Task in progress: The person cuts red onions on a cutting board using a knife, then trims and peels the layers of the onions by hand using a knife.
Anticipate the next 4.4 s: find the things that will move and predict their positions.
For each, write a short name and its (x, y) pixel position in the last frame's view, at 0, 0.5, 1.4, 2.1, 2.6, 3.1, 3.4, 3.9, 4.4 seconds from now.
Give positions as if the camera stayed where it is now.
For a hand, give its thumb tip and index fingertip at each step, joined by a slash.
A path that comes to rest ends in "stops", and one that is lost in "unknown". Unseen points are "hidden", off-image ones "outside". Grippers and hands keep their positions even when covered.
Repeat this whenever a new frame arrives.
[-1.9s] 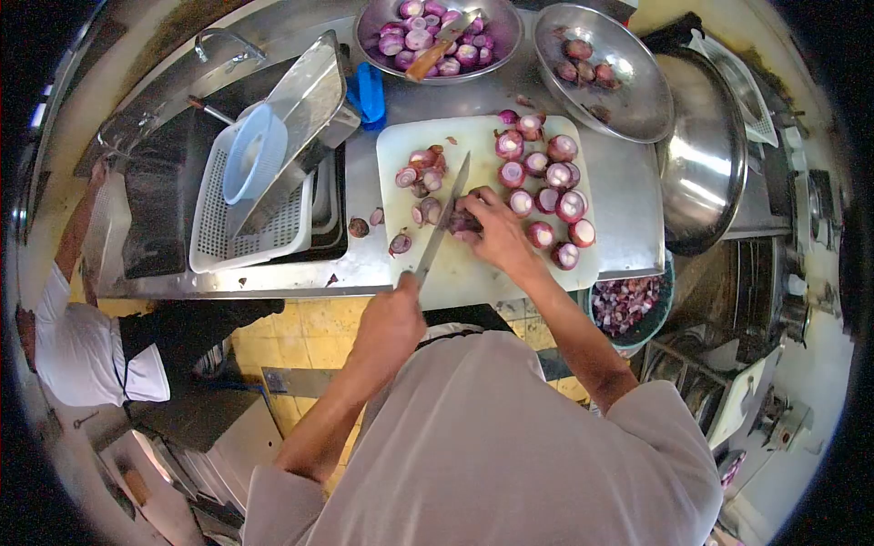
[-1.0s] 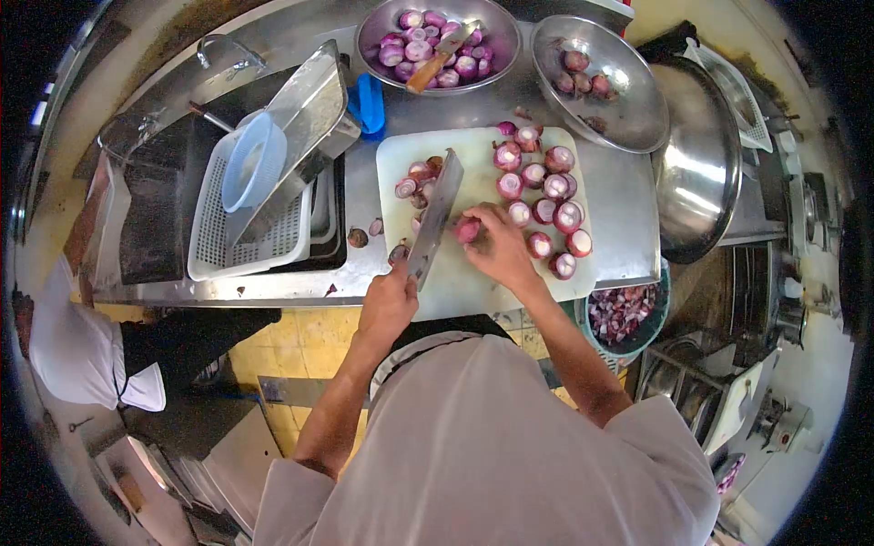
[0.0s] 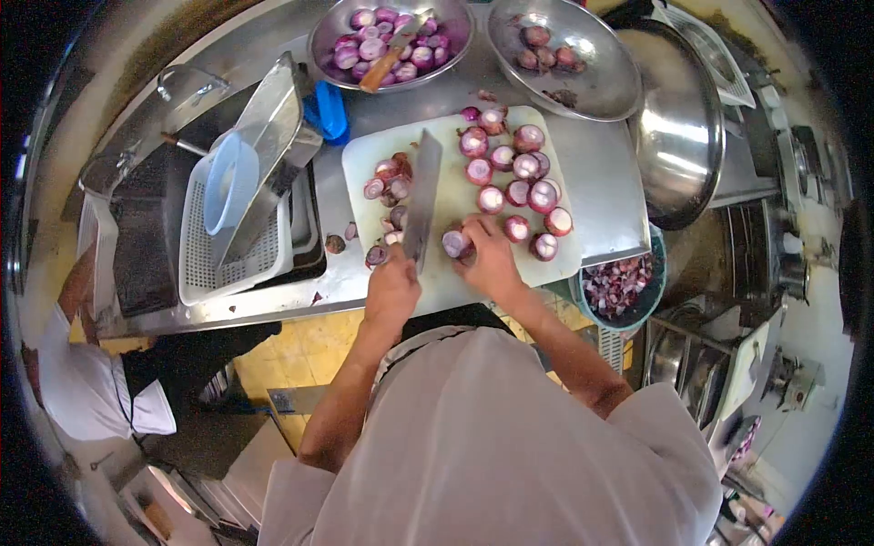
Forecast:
steel cleaver with wooden handle: (422, 198) (427, 214) (408, 191) (412, 230) (433, 186) (407, 205) (407, 205) (416, 220) (420, 236)
red onion: (456, 243) (485, 229) stops
red onion: (527, 59) (527, 59) (517, 51) (443, 227) (441, 232) (431, 215) (437, 222) (445, 229) (443, 228)
left hand: (410, 266)/(402, 258) (408, 277)/(399, 275) (396, 259)/(386, 250) (386, 307)/(379, 301) (416, 260)/(410, 245) (390, 272)/(381, 256) (390, 274)/(382, 258) (391, 301)/(385, 288) (396, 316)/(389, 303)
right hand: (456, 260)/(462, 233) (520, 202)/(517, 175) (516, 55)/(513, 38) (442, 236)/(438, 215) (444, 245)/(442, 220) (427, 235)/(423, 204) (435, 237)/(430, 211) (447, 239)/(443, 213) (447, 236)/(442, 210)

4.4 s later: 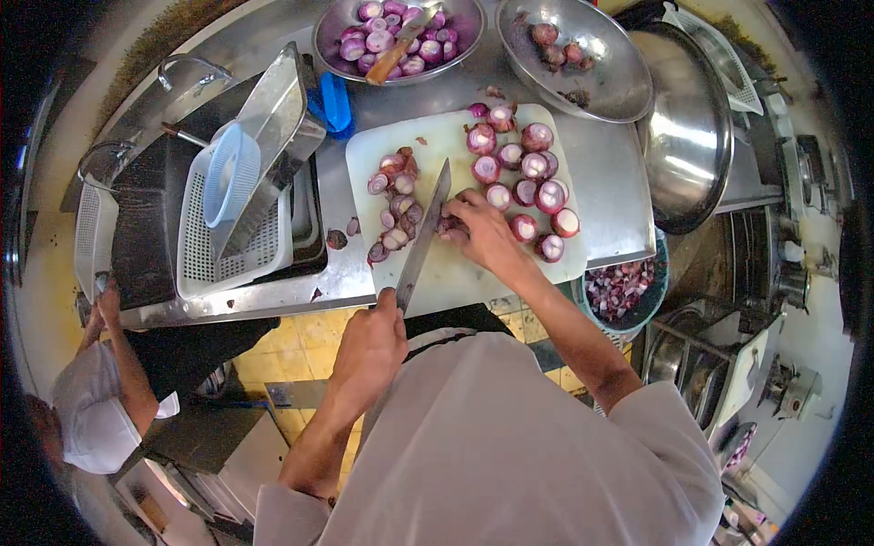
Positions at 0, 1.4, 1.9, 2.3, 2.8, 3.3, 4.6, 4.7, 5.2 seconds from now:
steel cleaver with wooden handle: (425, 235) (409, 186) (400, 194) (404, 197) (415, 231) (421, 197) (420, 224) (422, 220) (423, 192)
red onion: (448, 227) (506, 182) stops
red onion: (553, 55) (552, 54) (514, 85) (443, 221) (441, 224) (448, 225) (442, 223) (442, 223) (473, 181)
left hand: (399, 317)/(391, 303) (397, 263)/(392, 247) (387, 264)/(381, 258) (389, 271)/(382, 247) (395, 314)/(388, 307) (399, 264)/(394, 256) (396, 310)/(392, 300) (402, 307)/(397, 297) (409, 254)/(402, 246)
right hand: (452, 235)/(448, 208) (553, 52)/(552, 43) (517, 98)/(510, 63) (445, 236)/(441, 208) (441, 234)/(437, 210) (458, 234)/(455, 212) (448, 234)/(439, 207) (447, 235)/(438, 208) (470, 199)/(484, 176)

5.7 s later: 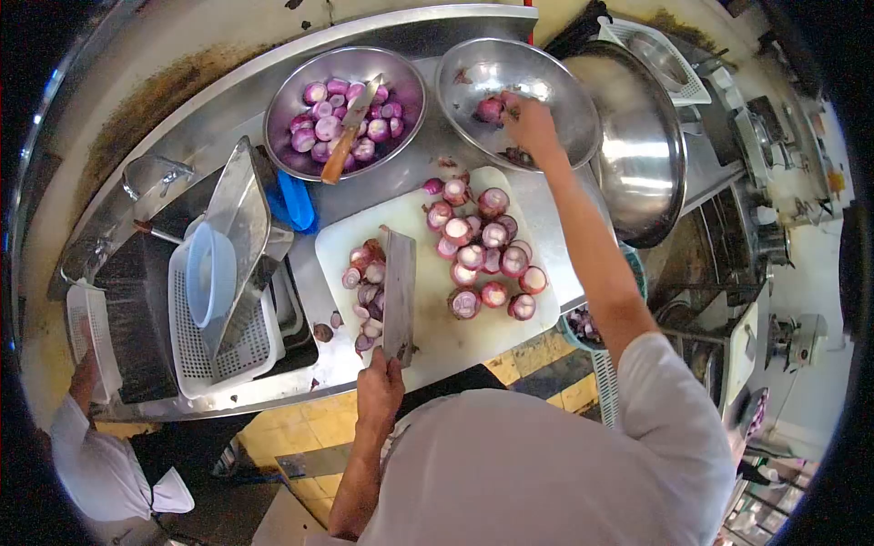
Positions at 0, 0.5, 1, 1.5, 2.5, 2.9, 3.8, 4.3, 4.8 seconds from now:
steel cleaver with wooden handle: (399, 295) (400, 290) (377, 288) (368, 296) (380, 295) (378, 300) (400, 276) (397, 285) (395, 293)
red onion: (489, 109) (492, 114) (478, 124) (412, 304) (416, 295) (417, 300) (431, 306) (487, 286) (483, 284)
left hand: (395, 362)/(387, 359) (395, 356)/(386, 351) (377, 353)/(368, 342) (367, 372)/(360, 363) (377, 358)/(368, 347) (376, 369)/(367, 360) (393, 351)/(387, 344) (392, 350)/(385, 344) (393, 357)/(383, 351)
right hand: (499, 114)/(507, 107) (486, 110)/(497, 90) (467, 132)/(474, 112) (417, 323)/(409, 294) (416, 313)/(415, 282) (423, 315)/(413, 291) (433, 327)/(435, 298) (493, 308)/(506, 286) (533, 143)/(535, 130)

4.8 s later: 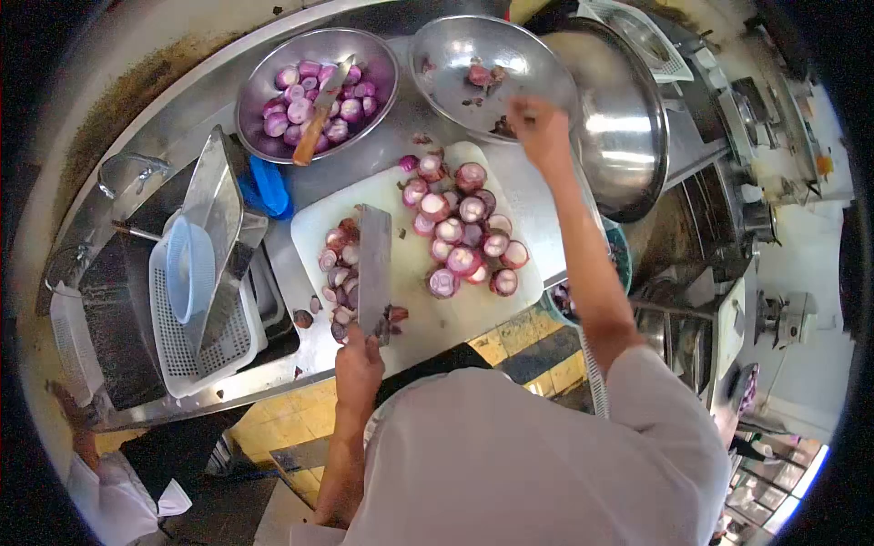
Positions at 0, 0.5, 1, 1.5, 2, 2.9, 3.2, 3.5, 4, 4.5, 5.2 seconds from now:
steel cleaver with wooden handle: (373, 273) (375, 271) (345, 272) (372, 316) (375, 266) (379, 294) (380, 258) (377, 262) (312, 267) (317, 283) (341, 269)
red onion: (478, 74) (468, 69) (394, 266) (397, 295) (402, 292) (399, 289) (406, 292) (459, 196) (454, 175) stops
pile of onion end trimmings: (341, 270) (341, 270) (341, 270) (341, 270) (341, 270) (341, 270) (341, 270) (341, 270) (341, 270) (352, 290) (362, 274)
left hand: (373, 340)/(363, 333) (371, 342)/(361, 336) (350, 343)/(340, 329) (364, 397)/(356, 382) (370, 338)/(363, 324) (379, 377)/(369, 366) (383, 331)/(373, 320) (376, 330)/(368, 326) (303, 347)/(303, 328) (311, 349)/(310, 341) (357, 338)/(357, 331)
right hand: (509, 115)/(511, 102) (462, 75)/(466, 66) (402, 286)/(388, 254) (404, 304)/(391, 282) (407, 305)/(404, 281) (403, 299)/(391, 273) (410, 306)/(407, 283) (451, 216)/(470, 201) (379, 324)/(366, 267) (350, 292)/(362, 230) (347, 317)/(364, 271)

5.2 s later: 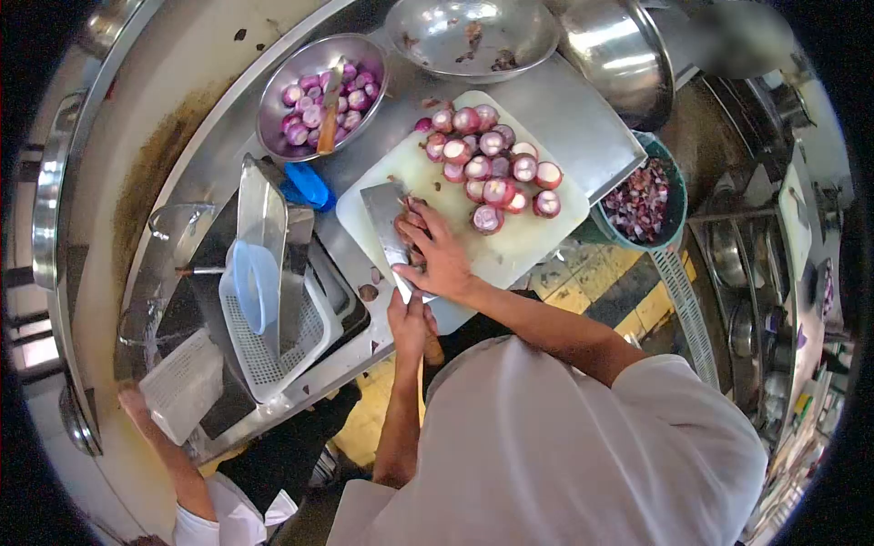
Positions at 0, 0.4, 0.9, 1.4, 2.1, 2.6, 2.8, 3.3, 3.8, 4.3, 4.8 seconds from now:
steel cleaver with wooden handle: (388, 232) (528, 149) (616, 193) (388, 196) (463, 165) (418, 158) (391, 165) (380, 196) (374, 193) (373, 193) (379, 187)
pile of onion end trimmings: (411, 235) (554, 159) hidden hidden hidden hidden hidden hidden hidden hidden hidden
dark onion root scrap: (367, 292) (367, 292) (367, 292) (377, 261) (393, 217) hidden hidden hidden hidden hidden hidden
clump of brown onion skins: (504, 60) (504, 60) (504, 60) (504, 60) (504, 60) (504, 60) (504, 60) (504, 60) (489, 61) (439, 30) (511, 19)
left hand: (418, 292)/(417, 287) (519, 263)/(512, 266) (574, 265)/(563, 258) (393, 275)/(385, 247) (423, 278)/(429, 257) (409, 261)/(403, 232) (394, 258)/(382, 234) (394, 267)/(385, 248) (395, 262)/(385, 243) (394, 256)/(386, 239) (402, 262)/(392, 238)
right hand: (400, 271)/(405, 223) (543, 197)/(566, 150) (723, 193)/(733, 188) (671, 204)/(681, 191) (423, 227)/(417, 217) (738, 172)/(743, 166) (706, 221)/(714, 216) (568, 59)/(567, 51) (481, 55)/(482, 48) (435, 38)/(436, 31) (508, 27)/(502, 22)

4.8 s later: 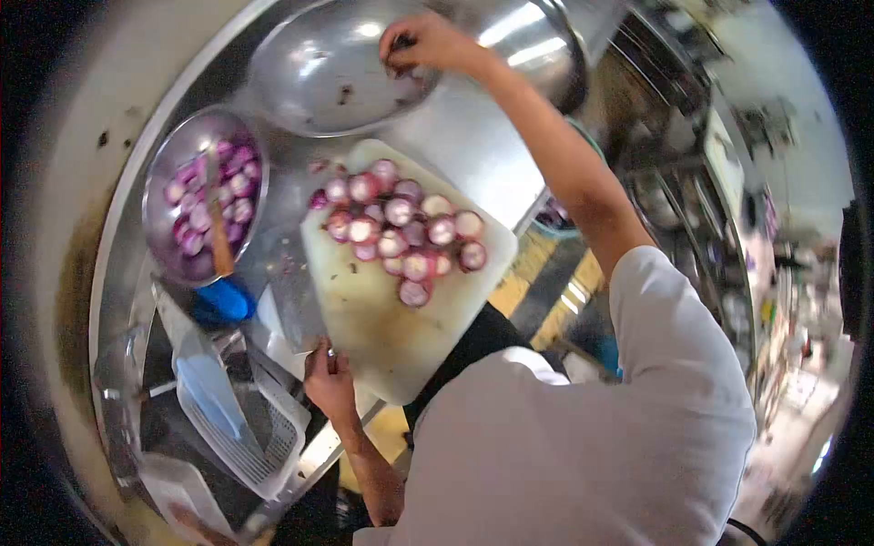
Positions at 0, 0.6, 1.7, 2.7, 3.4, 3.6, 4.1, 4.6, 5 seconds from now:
steel cleaver with wooden handle: (294, 289) (342, 282) hidden hidden hidden hidden hidden hidden hidden
clump of brown onion skins: (397, 55) (603, 164) hidden hidden hidden hidden hidden hidden hidden
left hand: (344, 358)/(325, 339) (361, 329)/(347, 316) (672, 248)/(669, 236) (742, 237)/(746, 234) (757, 273)/(759, 271) (757, 284)/(758, 283) (752, 306)/(751, 310) (752, 314)/(750, 323) (747, 312)/(743, 322)
right hand: (394, 65)/(386, 60) (611, 165)/(616, 156) (691, 286)/(691, 281) (758, 275)/(756, 275) (761, 293)/(760, 293) (762, 302)/(760, 302) (754, 326)/(752, 328) (754, 329)/(751, 334) (750, 320)/(745, 323)

